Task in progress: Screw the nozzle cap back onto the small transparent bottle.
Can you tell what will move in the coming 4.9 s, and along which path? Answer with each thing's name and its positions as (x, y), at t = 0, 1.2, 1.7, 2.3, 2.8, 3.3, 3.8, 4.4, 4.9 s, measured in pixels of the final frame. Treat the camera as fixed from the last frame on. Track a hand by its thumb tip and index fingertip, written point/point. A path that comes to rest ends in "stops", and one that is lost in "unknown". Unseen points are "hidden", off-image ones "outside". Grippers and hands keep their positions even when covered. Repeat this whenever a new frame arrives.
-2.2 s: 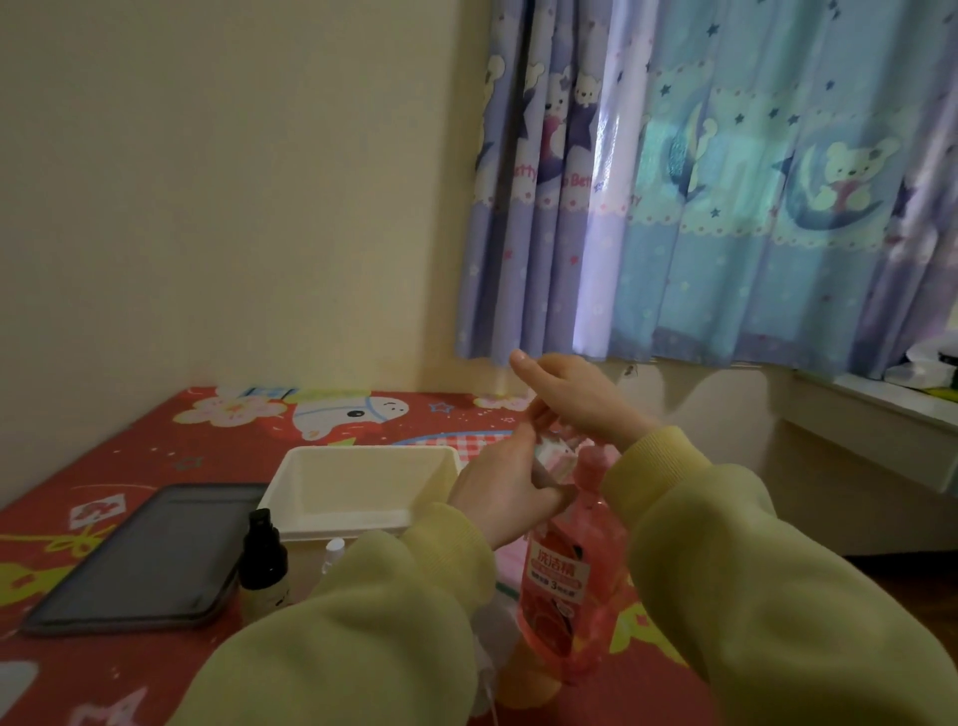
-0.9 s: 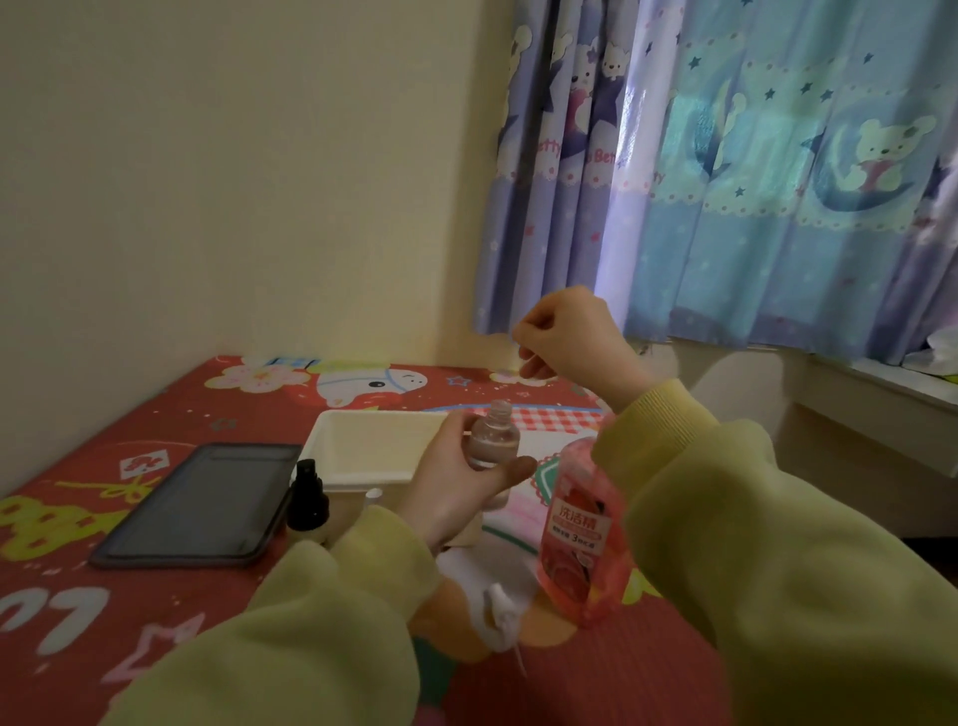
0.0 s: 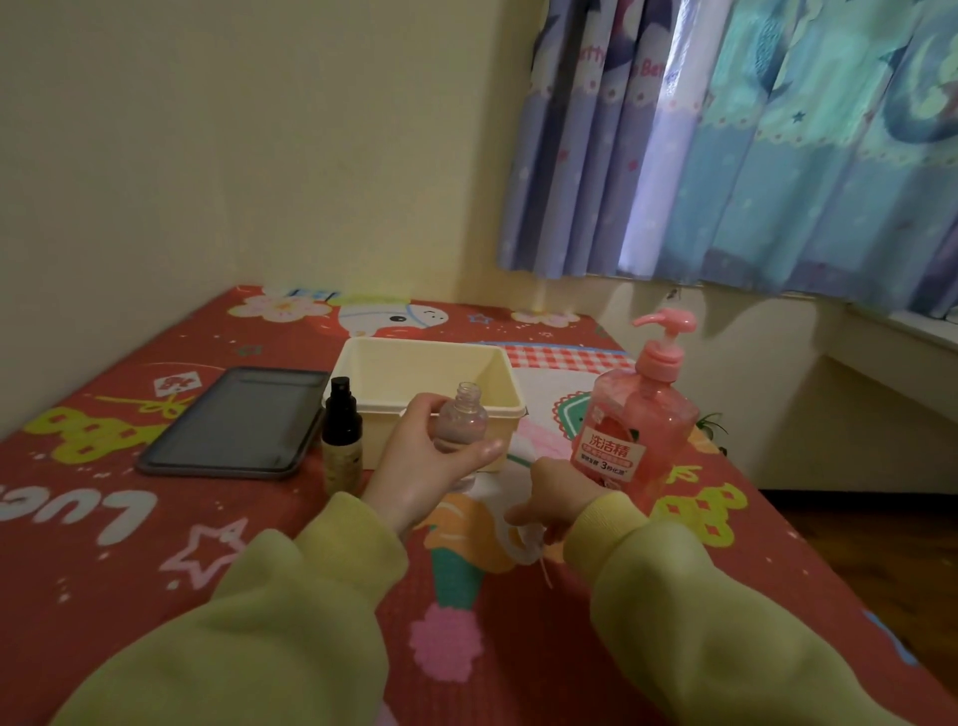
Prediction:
small transparent bottle: (460, 434) (485, 290) (482, 283) (476, 285) (476, 278) (477, 290) (483, 295) (491, 300) (490, 301)
white spray nozzle cap: (531, 531) (526, 99) (507, 72) (498, 169) (495, 168) (499, 179) (503, 194) (515, 202) (517, 202)
left hand: (502, 436)/(468, 398) (533, 274)/(505, 253) (533, 264)/(498, 239) (524, 260)/(493, 230) (524, 258)/(504, 233) (528, 265)/(498, 236) (534, 276)/(507, 248) (539, 284)/(510, 251) (542, 290)/(517, 259)
right hand: (507, 516)/(526, 510) (504, 95)/(516, 121) (486, 73)/(495, 94) (476, 183)/(481, 187) (477, 191)/(492, 160) (452, 198)/(477, 195) (481, 192)/(480, 165) (491, 189)/(493, 179) (497, 214)/(505, 186)

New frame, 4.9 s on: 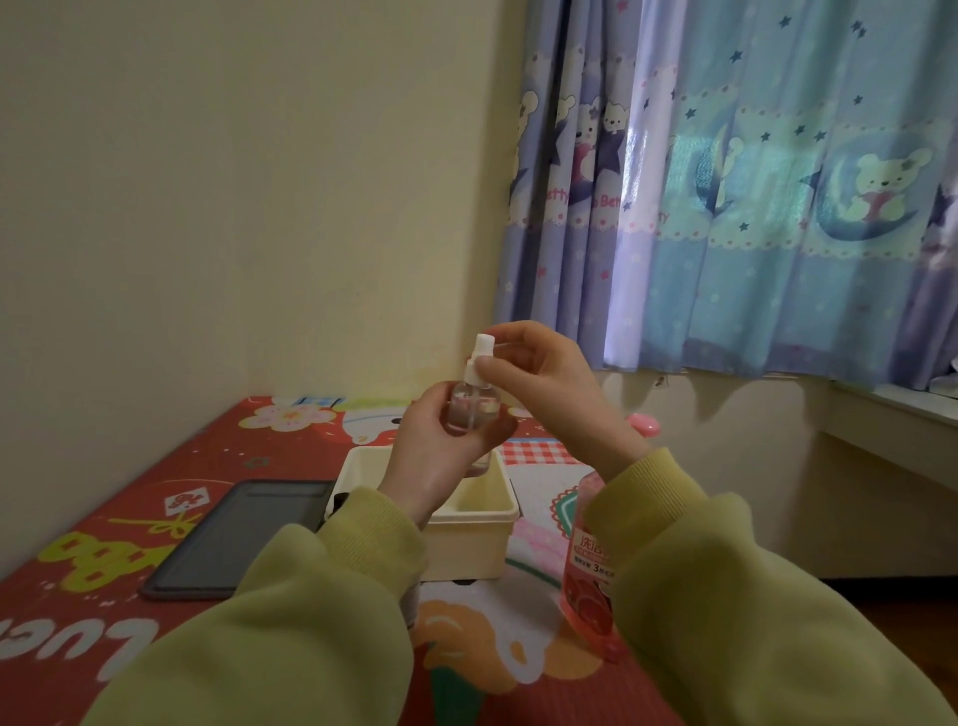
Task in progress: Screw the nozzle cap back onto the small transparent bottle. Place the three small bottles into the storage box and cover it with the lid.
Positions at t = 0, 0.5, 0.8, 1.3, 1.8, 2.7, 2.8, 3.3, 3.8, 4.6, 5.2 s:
small transparent bottle: (472, 424) (469, 425) (477, 436) (468, 437) (455, 440) (437, 404) (441, 411) (447, 485) (449, 508) (428, 506) hidden
white spray nozzle cap: (481, 358) (482, 361) (480, 359) (475, 368) (457, 379) (420, 352) (415, 369) (416, 481) (421, 507) (399, 505) hidden
slim frosted spray bottle: (410, 596) (410, 596) (410, 596) (410, 596) (410, 596) (410, 596) (410, 596) (410, 596) (410, 596) (410, 596) (400, 576)
left hand: (514, 413)/(492, 386) (511, 414)/(493, 391) (505, 412)/(506, 399) (495, 418)/(485, 400) (484, 423)/(471, 403) (349, 412)/(353, 404) (329, 439)/(330, 431) (348, 488)/(347, 488) (347, 488)/(348, 489) (351, 560)/(368, 546) (399, 596)/(410, 584)
right hand: (472, 355)/(477, 334) (460, 369)/(468, 357) (468, 358)/(462, 353) (464, 364)/(456, 375) (471, 365)/(461, 348) (421, 411)/(435, 379) (423, 416)/(435, 389) (451, 495)/(444, 469) (446, 512)/(448, 499) (429, 517)/(430, 495) (393, 588)/(399, 562)

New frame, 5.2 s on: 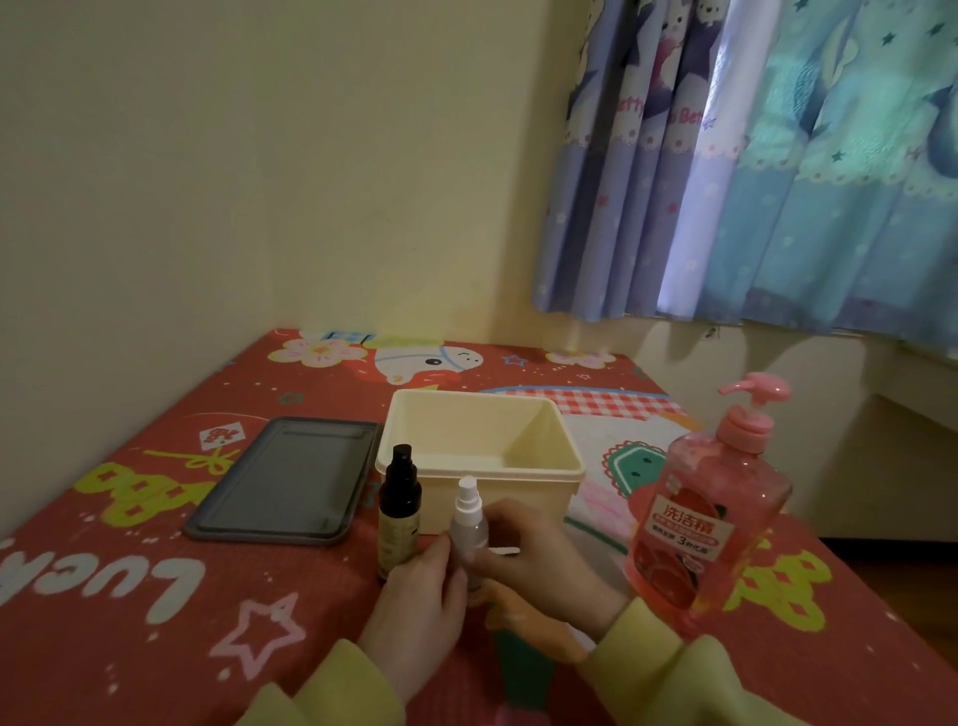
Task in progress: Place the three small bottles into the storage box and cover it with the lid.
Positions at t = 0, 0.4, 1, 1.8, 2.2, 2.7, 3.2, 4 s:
slim frosted spray bottle: (469, 539) (498, 357) (476, 436) (467, 454) (467, 454) (467, 454) hidden hidden
dark spray bottle with yellow label: (398, 518) (398, 518) (398, 518) (398, 518) (398, 518) (392, 519) (440, 368) (475, 454)
left hand: (465, 557)/(475, 545) (462, 375)/(459, 335) (400, 441)/(393, 418) (399, 438)/(389, 415) (360, 485)/(356, 460) (409, 535)/(404, 490) (405, 397)/(399, 369) (409, 473)/(400, 436)
right hand: (458, 548)/(462, 520) (480, 375)/(489, 342) (493, 458)/(483, 440) (487, 455)/(483, 433) (453, 414)/(455, 430) (412, 544)/(406, 509) (441, 410)/(442, 360) (495, 455)/(488, 448)

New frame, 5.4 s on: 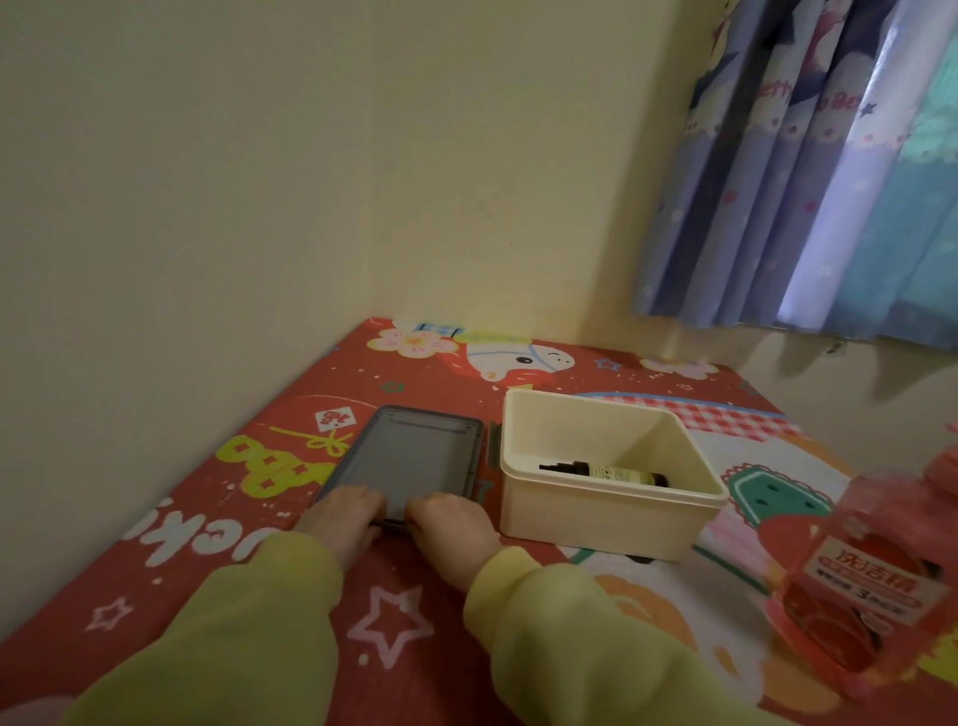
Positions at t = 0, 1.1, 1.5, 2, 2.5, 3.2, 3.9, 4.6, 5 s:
gray plastic lid: (407, 464) (433, 369) (504, 315) (610, 333) (611, 410) (599, 437) (598, 441) (600, 444) (605, 446)
left hand: (379, 519)/(380, 504) (346, 415)/(331, 403) (409, 402)/(421, 404) (508, 342)/(513, 348) (527, 420)/(530, 430) (510, 435)/(502, 432) (580, 432)/(547, 395) (577, 437)/(554, 424) (564, 413)/(543, 396)
right hand: (419, 511)/(417, 512) (457, 329)/(474, 329) (599, 253)/(595, 282) (715, 340)/(707, 355) (701, 425)/(703, 437) (691, 455)/(693, 464) (687, 462)/(676, 460) (599, 428)/(593, 422) (571, 425)/(563, 425)

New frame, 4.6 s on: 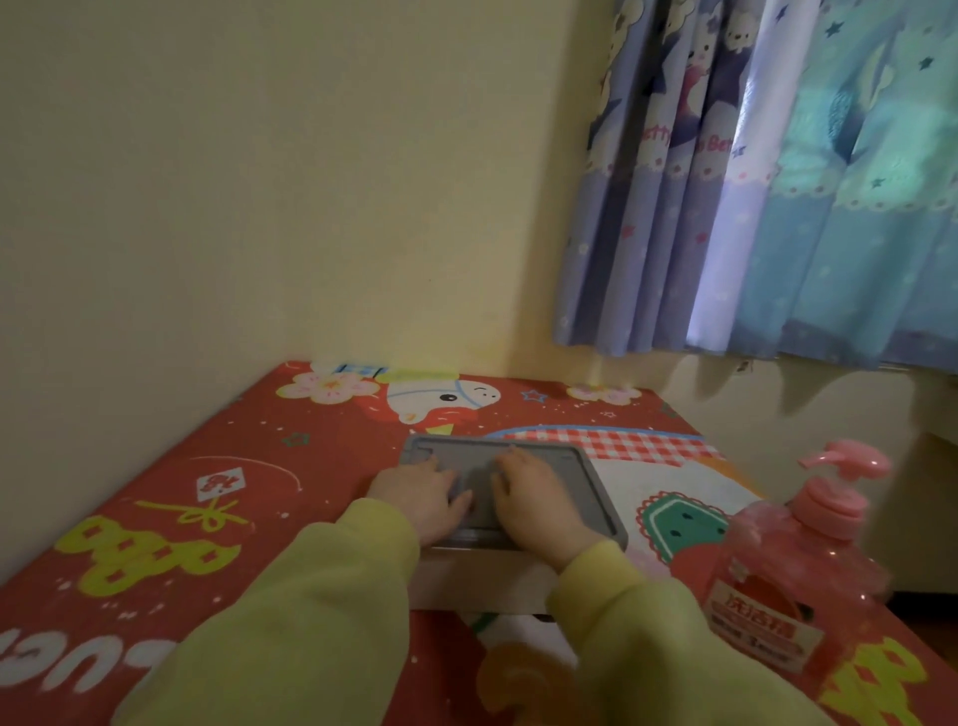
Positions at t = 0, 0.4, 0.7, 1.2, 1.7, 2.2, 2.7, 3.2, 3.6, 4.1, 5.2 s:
left hand: (472, 487)/(453, 472) (461, 461)/(443, 442) (460, 464)/(431, 427) (424, 468)/(416, 515) (420, 494)/(402, 477) (415, 489)/(406, 471) (481, 505)/(493, 442) (550, 543)/(522, 480) (562, 559)/(572, 492) (566, 561)/(571, 491) (569, 555)/(572, 486)
right hand: (496, 475)/(493, 468) (467, 475)/(465, 473) (460, 477)/(462, 471) (448, 484)/(460, 466) (446, 484)/(457, 463) (459, 482)/(458, 471) (496, 473)/(490, 488) (572, 486)/(572, 482) (585, 486)/(575, 484) (588, 493)/(596, 509) (587, 489)/(593, 506)

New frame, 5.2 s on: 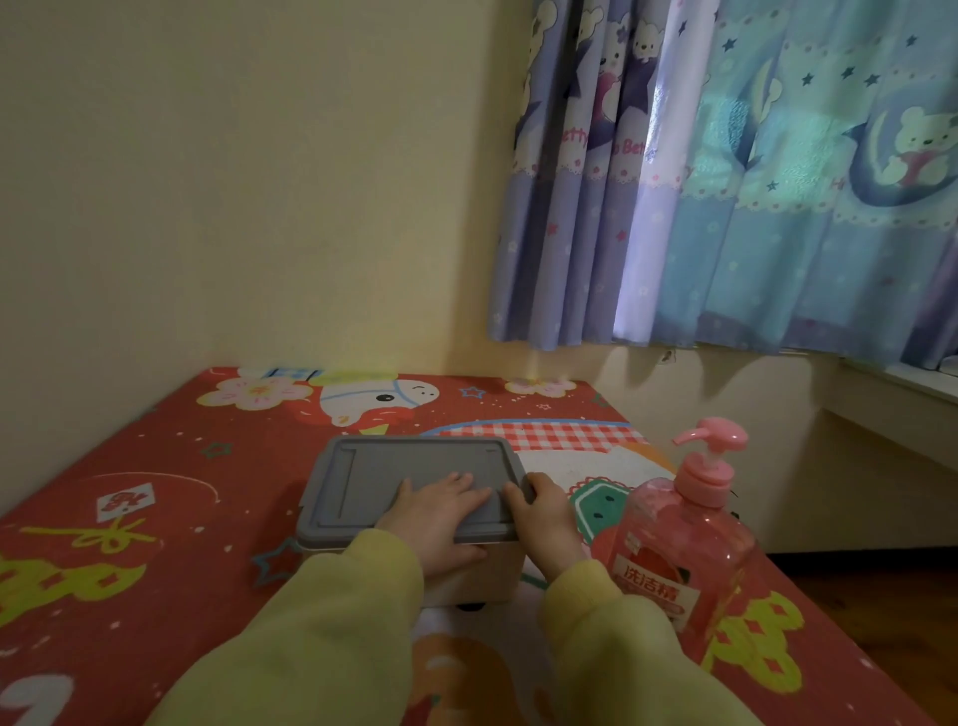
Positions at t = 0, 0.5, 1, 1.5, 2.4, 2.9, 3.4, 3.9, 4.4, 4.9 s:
gray plastic lid: (415, 486) (422, 485) (416, 487) (348, 483) (185, 478) (105, 479) (52, 477) (9, 478) stops
cream storage box: (422, 543) (422, 535) (421, 537) (360, 534) (209, 530) (130, 533) (83, 532) (44, 533) stops
left hand: (488, 544)/(493, 477) (328, 538)/(314, 516) (315, 563)/(309, 514) (236, 558)/(230, 509) (42, 569)/(45, 513) outside outside outside outside outside
right hand: (507, 480)/(513, 495) (526, 515)/(522, 493) (522, 529)/(504, 507) (454, 524)/(441, 502) (280, 519)/(273, 490) (201, 525)/(197, 496) (132, 533)/(132, 497) (91, 535)/(99, 501) (66, 545)/(94, 501) (51, 562)/(95, 490)

